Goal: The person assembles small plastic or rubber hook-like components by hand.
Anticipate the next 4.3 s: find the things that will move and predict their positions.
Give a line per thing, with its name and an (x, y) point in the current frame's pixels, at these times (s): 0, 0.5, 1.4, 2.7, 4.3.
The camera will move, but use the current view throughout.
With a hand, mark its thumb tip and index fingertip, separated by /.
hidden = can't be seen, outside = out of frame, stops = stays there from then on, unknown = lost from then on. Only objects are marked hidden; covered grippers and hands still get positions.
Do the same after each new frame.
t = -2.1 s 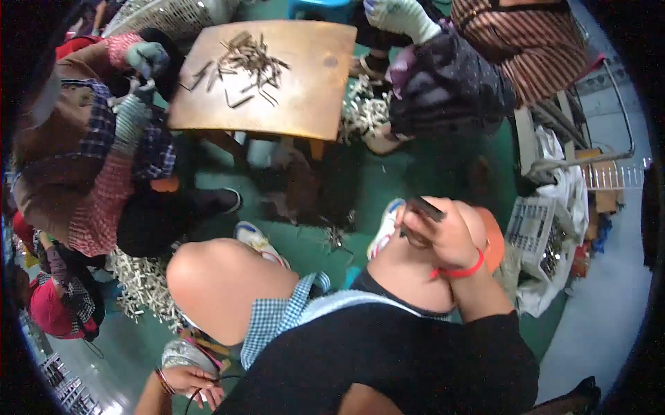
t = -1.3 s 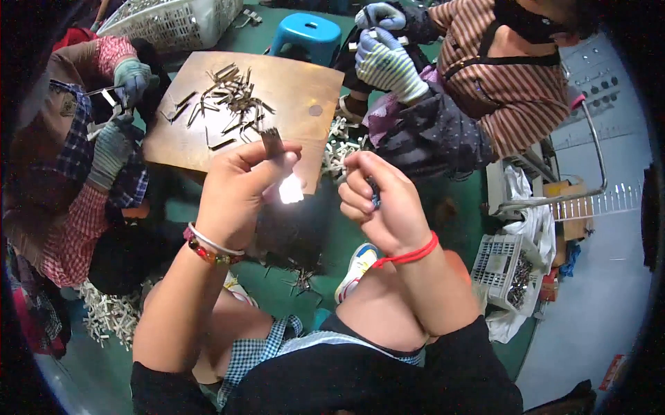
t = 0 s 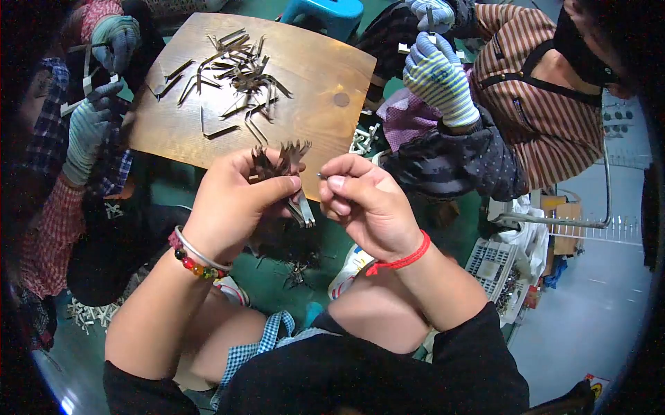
bundle of bent metal strips: (286, 182) (296, 188) (285, 195) (254, 178) (265, 194)
handful of small blue fasteners: hidden hidden hidden (344, 174) (328, 179)
V-shaped metal strip: hidden hidden (319, 197) (288, 177) (288, 177)
left hand: (298, 179)/(295, 170) (305, 187)/(308, 174) (310, 202)/(312, 195) (274, 169)/(274, 162) (290, 186)/(292, 176)
right hand: (338, 179)/(330, 169) (325, 186)/(320, 179) (342, 204)/(331, 188) (346, 165)/(330, 159) (304, 188)/(307, 177)

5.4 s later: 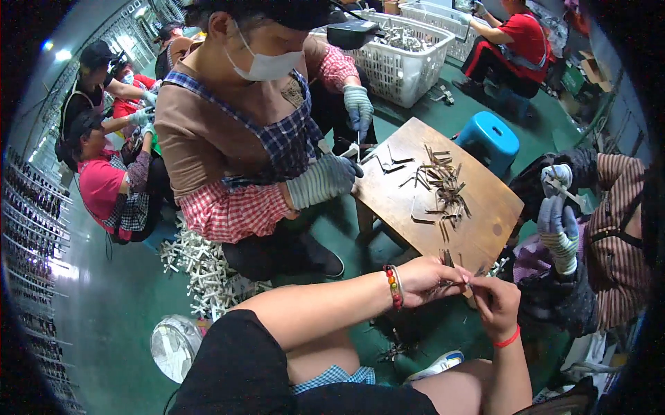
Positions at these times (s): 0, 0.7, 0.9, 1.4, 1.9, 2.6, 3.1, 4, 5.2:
bundle of bent metal strips: (452, 270) (439, 254) (463, 260) (463, 258) (462, 275) (461, 281) (461, 283) (459, 297) (448, 290)
handful of small blue fasteners: hidden hidden hidden (490, 289) (483, 301) hidden hidden hidden hidden
V-shaped metal strip: (469, 283) (498, 194) (510, 197) hidden hidden hidden hidden hidden hidden
V-shaped metal strip: hidden hidden hidden hidden hidden (473, 298) (479, 292) (481, 311) hidden
left hand: (463, 274)/(470, 274) (458, 261)/(461, 256) (472, 264)/(475, 259) (471, 264)/(471, 259) (472, 282)/(472, 276) (472, 293)/(472, 289) (474, 295)/(475, 290) (474, 314)/(481, 311) (457, 291)/(469, 287)
right hand: (475, 288)/(474, 278) (502, 199)/(502, 196) (511, 201)/(512, 196) (498, 272)/(491, 269) (492, 291)/(486, 288) (480, 295)/(481, 291) (481, 294)/(485, 296) (472, 305)/(477, 298) (507, 254)/(506, 250)

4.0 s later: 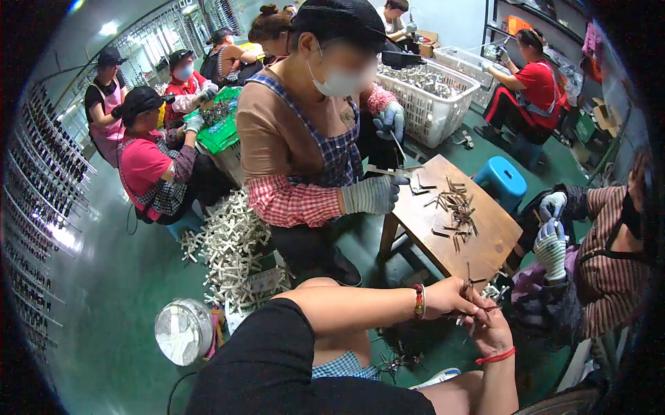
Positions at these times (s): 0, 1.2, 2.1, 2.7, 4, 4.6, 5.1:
bundle of bent metal strips: (467, 298) (458, 291) (453, 274) (451, 272) (454, 267) stops
V-shaped metal strip: (485, 308) hidden (506, 227) stops
left hand: (479, 312)/(484, 311) (465, 291)/(476, 290) (470, 273)/(470, 271) (470, 274)/(469, 272) (473, 276)/(478, 278) (458, 261)/(463, 257) (455, 266)/(462, 260)
right hand: (477, 307)/(482, 303) (508, 267)/(507, 264) (501, 280)/(496, 271) (492, 276)/(488, 273) (484, 285)/(484, 278) (490, 272)/(491, 270) (495, 273)/(486, 269)

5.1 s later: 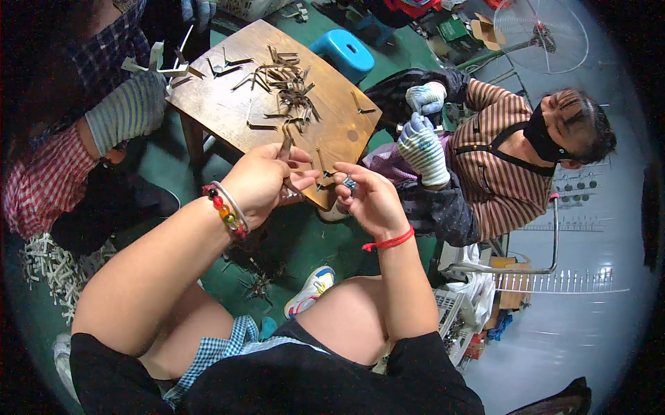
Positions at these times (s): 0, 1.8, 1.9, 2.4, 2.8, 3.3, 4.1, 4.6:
bundle of bent metal strips: (286, 168) (294, 172) (294, 172) (301, 177) (304, 180) (302, 177) (306, 187) (297, 180)
V-shaped metal strip: hidden (323, 181) (323, 181) (325, 194) (328, 197) (332, 192) (334, 198) (330, 182)
left hand: (295, 170)/(303, 158) (317, 178)/(317, 174) (316, 178)/(317, 174) (320, 186)/(323, 181) (323, 190)/(325, 184) (326, 188)/(330, 182) (324, 200)/(334, 193) (317, 189)/(320, 182)
right hand: (355, 170)/(339, 164) (327, 185)/(328, 176) (327, 186)/(328, 177) (324, 190)/(331, 186) (327, 194)/(331, 185) (326, 190)/(331, 182) (333, 191)/(337, 190) (339, 202)/(337, 184)

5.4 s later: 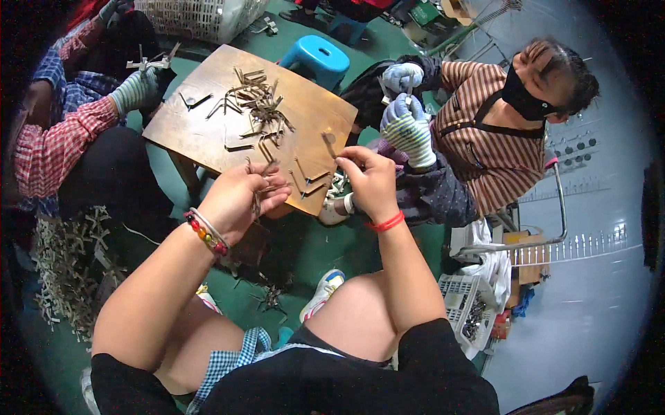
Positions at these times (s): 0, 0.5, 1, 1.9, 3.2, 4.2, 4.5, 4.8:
bundle of bent metal strips: (256, 189) (274, 193) (279, 198) (279, 196) (269, 193) (261, 184) (267, 200) (265, 186)
handful of small blue fasteners: hidden (337, 180) (326, 189) (319, 194) hidden hidden hidden hidden
V-shaped metal strip: (332, 151) (321, 172) stops
V-shaped metal strip: hidden hidden hidden hidden (301, 194) (299, 192) (295, 209) (303, 186)
left hand: (272, 175)/(277, 172) (285, 194)/(285, 178) (295, 196)/(289, 191) (294, 196)/(290, 183) (293, 191)/(292, 186) (290, 181)/(293, 177) (290, 193)/(290, 189) (293, 182)/(291, 177)
right hand: (344, 159)/(345, 154) (333, 167)/(328, 162) (328, 170)/(317, 170) (319, 180)/(308, 173) (307, 194)/(300, 187) (300, 187)/(299, 182) (299, 198)/(295, 200) (309, 184)/(308, 186)

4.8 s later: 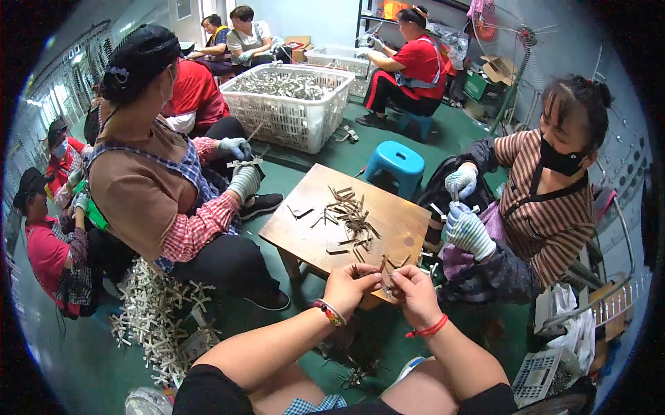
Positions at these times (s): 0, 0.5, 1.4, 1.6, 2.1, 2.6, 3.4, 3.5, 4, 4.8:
bundle of bent metal strips: (356, 278) (359, 278) (361, 287) (359, 291) (365, 277) (379, 277) (375, 283) (374, 278) (376, 276) (372, 282)
V-shaped metal strip: (387, 278) (386, 280) (383, 289) (384, 285) (398, 256) (394, 254) (394, 254) hidden hidden hidden
left hand: (379, 275)/(378, 271) (379, 276)/(378, 271) (378, 285)/(380, 286) (375, 286)/(378, 288) (372, 277)/(380, 266) (381, 274)/(383, 276) (379, 271)/(379, 269) (379, 270)/(378, 267) (380, 273)/(380, 269) (386, 276)/(386, 270)
right hand: (392, 276)/(390, 278) (389, 277)/(389, 279) (392, 297)/(386, 285) (393, 294)/(387, 287) (402, 253)/(401, 252) (417, 258)/(408, 252) (392, 275)/(390, 278) (392, 275)/(390, 277) (392, 278)/(385, 277) (388, 278)/(390, 278)

